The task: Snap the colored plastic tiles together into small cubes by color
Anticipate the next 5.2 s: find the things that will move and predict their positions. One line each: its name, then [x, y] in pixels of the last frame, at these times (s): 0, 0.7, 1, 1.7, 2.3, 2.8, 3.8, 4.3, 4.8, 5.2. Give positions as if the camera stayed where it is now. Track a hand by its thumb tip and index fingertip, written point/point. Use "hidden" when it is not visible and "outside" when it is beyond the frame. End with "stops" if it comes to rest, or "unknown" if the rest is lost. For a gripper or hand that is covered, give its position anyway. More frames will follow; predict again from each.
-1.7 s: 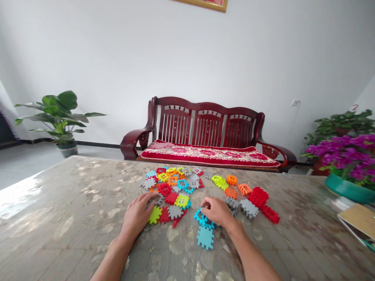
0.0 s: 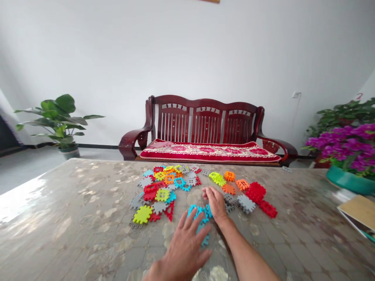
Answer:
light blue solid tile: [204, 239] [189, 211] [185, 211] stops
bright blue solid tile: [209, 211] [202, 205] [198, 204] [196, 206] stops
blue frame tile: [195, 212] [186, 199] [183, 197] stops
red triangle tile: [197, 181] [197, 181] [197, 181] [197, 181] [197, 181] [197, 181] [197, 184] [198, 190] [199, 194] [212, 195]
left hand: [204, 249]/[209, 226] [182, 223]/[197, 215] [186, 222]/[193, 214] [158, 196]/[164, 189] [144, 198]/[146, 194] [146, 198]/[148, 194] stops
right hand: [207, 187]/[202, 192] [208, 186]/[200, 189] [202, 189]/[195, 190] [203, 189]/[199, 193] [204, 190]/[200, 191] [204, 196]/[205, 184] [194, 187]/[199, 177] [199, 192]/[201, 186] [203, 197]/[201, 193] [215, 199]/[216, 182]

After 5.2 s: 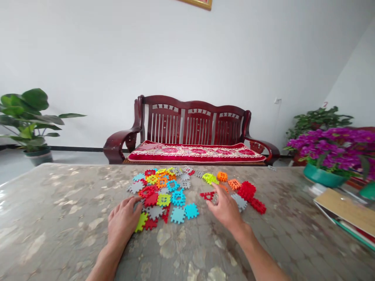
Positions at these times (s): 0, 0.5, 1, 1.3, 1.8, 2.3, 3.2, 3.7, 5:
red triangle tile: [207, 196] [258, 204] [254, 209] [251, 212] [254, 215] stops
red square tile: [151, 199] [151, 199] [151, 199] [151, 199] [151, 199] [151, 199] [151, 199] [151, 199] [137, 203]
left hand: [140, 203]/[142, 200] [139, 202]/[141, 199] [139, 202]/[141, 199] [139, 203]/[142, 199] [139, 204]/[142, 200] [140, 203]/[142, 200] [141, 204]/[144, 200] [149, 200]/[153, 193] [150, 200]/[152, 198]
right hand: [210, 200]/[211, 183] [255, 205]/[262, 195] unknown

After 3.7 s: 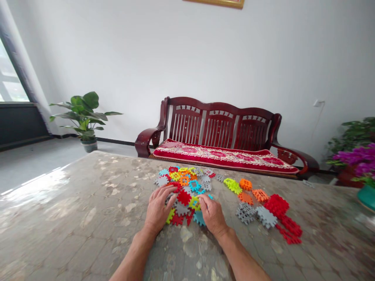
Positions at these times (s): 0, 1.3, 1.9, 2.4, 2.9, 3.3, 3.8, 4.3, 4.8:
lime green window tile: [195, 203] hidden [214, 207] stops
red square tile: [184, 197] [172, 197] [174, 197] [175, 198] [175, 198] [176, 198] [177, 198] [184, 208] [186, 212]
left hand: [174, 195]/[177, 190] [175, 195]/[176, 194] [176, 196]/[177, 194] [177, 196]/[178, 196] [177, 197]/[178, 196] [177, 197]/[179, 196] [177, 198]/[180, 196] [174, 213]/[186, 208] [178, 209]/[187, 210]
right hand: [201, 198]/[195, 199] [195, 209]/[191, 198] [193, 211]/[189, 199] [193, 212]/[186, 202] [193, 212]/[186, 198] [190, 212]/[184, 206] [194, 205]/[190, 199] [187, 212]/[185, 200] [182, 219]/[182, 201]

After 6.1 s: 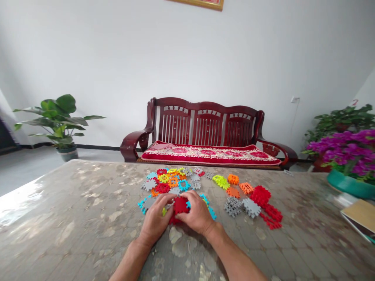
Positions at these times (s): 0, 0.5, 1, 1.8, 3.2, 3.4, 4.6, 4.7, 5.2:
red square tile: [180, 205] [230, 192] [280, 207] [275, 213] stops
red square tile: [174, 220] [174, 220] [174, 220] [174, 220] [177, 209] [178, 210] [195, 220] [195, 220] [201, 217]
left hand: [168, 207]/[176, 199] [162, 199]/[166, 194] [156, 197]/[158, 193] [165, 205]/[167, 201] [180, 218]/[174, 206] [182, 219]/[177, 205] [190, 224]/[196, 204] [190, 224]/[196, 207] [186, 217]/[190, 210]
right hand: [176, 216]/[179, 198] [225, 195]/[232, 185] [272, 206]/[284, 205] [246, 202]/[241, 199] [208, 219]/[201, 219] [208, 219]/[201, 217] [196, 227]/[191, 209] [196, 227]/[191, 210] [203, 224]/[196, 206]

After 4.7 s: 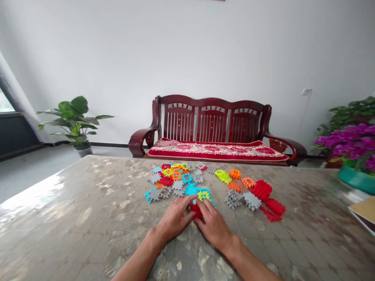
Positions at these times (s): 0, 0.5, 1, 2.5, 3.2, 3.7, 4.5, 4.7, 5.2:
lime green window tile: [203, 195] [203, 195] [203, 195] [203, 195] [203, 195] [194, 196] [192, 199] stops
red square tile: [196, 210] [202, 207] [261, 189] stops
left hand: [192, 213]/[198, 198] [188, 207]/[192, 201] [188, 204]/[189, 203] [160, 193]/[156, 188] [170, 199]/[173, 194] [168, 196]/[172, 194] [168, 196]/[172, 194] [167, 196]/[171, 194] [161, 190]/[164, 190]
right hand: [197, 216]/[193, 200] [204, 213]/[198, 197] [268, 188]/[263, 183] [243, 195]/[237, 191] [211, 208]/[208, 194] [204, 199]/[197, 194] [209, 197]/[201, 194] [211, 197]/[203, 193] [220, 173]/[220, 167]

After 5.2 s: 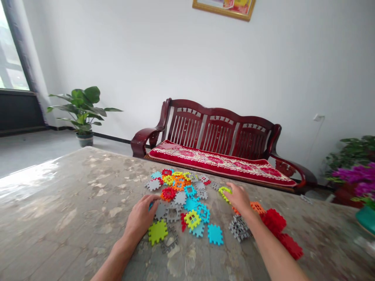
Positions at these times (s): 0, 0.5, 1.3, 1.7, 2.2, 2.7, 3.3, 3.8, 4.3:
lime green window tile: [192, 219] [192, 219] [192, 219] [192, 219] [192, 219] [192, 219] [189, 219] [188, 218] [222, 193]
right hand: [225, 192]/[226, 185] [226, 189]/[229, 181] [231, 193]/[232, 182] [230, 201]/[230, 189] [228, 194]/[232, 188] [226, 196]/[230, 189] [187, 229]/[189, 212] [186, 226]/[189, 215] [219, 197]/[220, 185]

